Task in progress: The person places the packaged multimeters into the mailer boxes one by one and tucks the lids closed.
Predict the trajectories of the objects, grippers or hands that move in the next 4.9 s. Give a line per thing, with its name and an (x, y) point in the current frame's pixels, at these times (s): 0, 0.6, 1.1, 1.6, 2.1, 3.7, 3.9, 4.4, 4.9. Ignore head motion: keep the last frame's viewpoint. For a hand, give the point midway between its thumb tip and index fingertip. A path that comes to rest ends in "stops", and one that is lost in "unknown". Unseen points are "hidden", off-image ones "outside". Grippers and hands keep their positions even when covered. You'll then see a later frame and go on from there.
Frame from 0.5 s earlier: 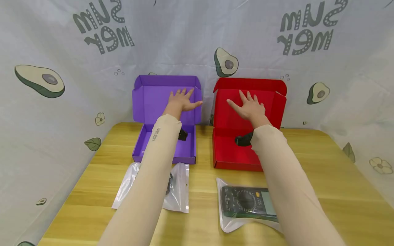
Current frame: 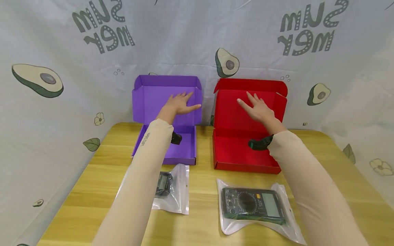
large green multimeter in a bag: (254, 205) (254, 205) (254, 205) (254, 205) (254, 205) (252, 204) (252, 204) (252, 203) (249, 194)
left hand: (203, 98) (210, 124) (224, 144) (237, 163) (245, 176) (259, 206) (259, 207) (259, 204) (255, 192)
right hand: (251, 96) (281, 110) (285, 122) (287, 138) (285, 145) (285, 155) (286, 156) stops

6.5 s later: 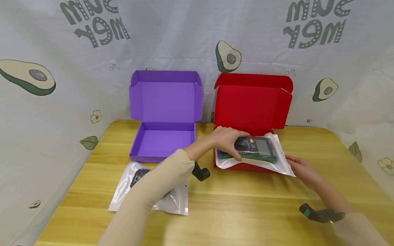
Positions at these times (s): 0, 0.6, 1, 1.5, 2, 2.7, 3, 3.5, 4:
left hand: (254, 148) (255, 144) (252, 143) (252, 144) (250, 146) (224, 112) (225, 111) (227, 105) (220, 110)

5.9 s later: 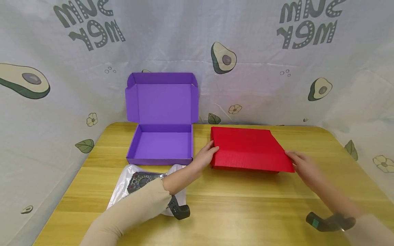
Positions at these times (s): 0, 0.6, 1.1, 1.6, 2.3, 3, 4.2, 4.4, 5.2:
left hand: (223, 143) (220, 150) (222, 152) (223, 158) (224, 160) (224, 161) (224, 145) stops

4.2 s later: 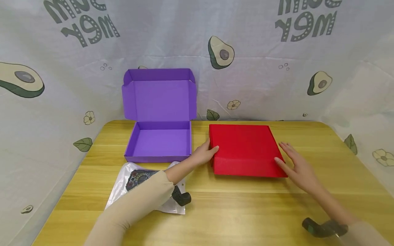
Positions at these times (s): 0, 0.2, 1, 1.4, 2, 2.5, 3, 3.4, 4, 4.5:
right hand: (285, 153) (279, 154) (280, 158) (282, 160) (283, 161) (281, 162) (281, 161) (281, 161) (284, 144) (282, 144)

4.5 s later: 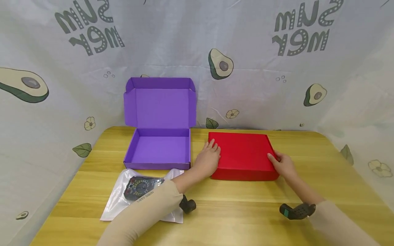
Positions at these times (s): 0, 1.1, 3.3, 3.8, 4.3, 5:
left hand: (225, 151) (224, 164) (224, 162) (225, 155) (200, 156) (163, 159)

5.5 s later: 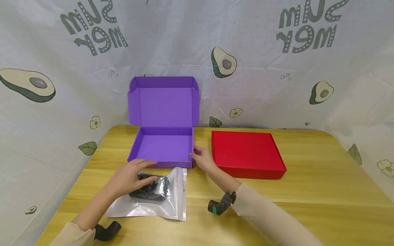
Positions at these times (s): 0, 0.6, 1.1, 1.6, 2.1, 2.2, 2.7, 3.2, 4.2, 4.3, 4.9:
small black multimeter in a bag: (149, 190) (151, 191) (149, 191) (146, 182) (147, 175) (147, 173) (150, 151) (156, 143) (165, 144) (165, 145) (165, 148)
left hand: (162, 172) (161, 192) (157, 193) (153, 183) (154, 177) (155, 174) (156, 153) (164, 142) (172, 144) stops

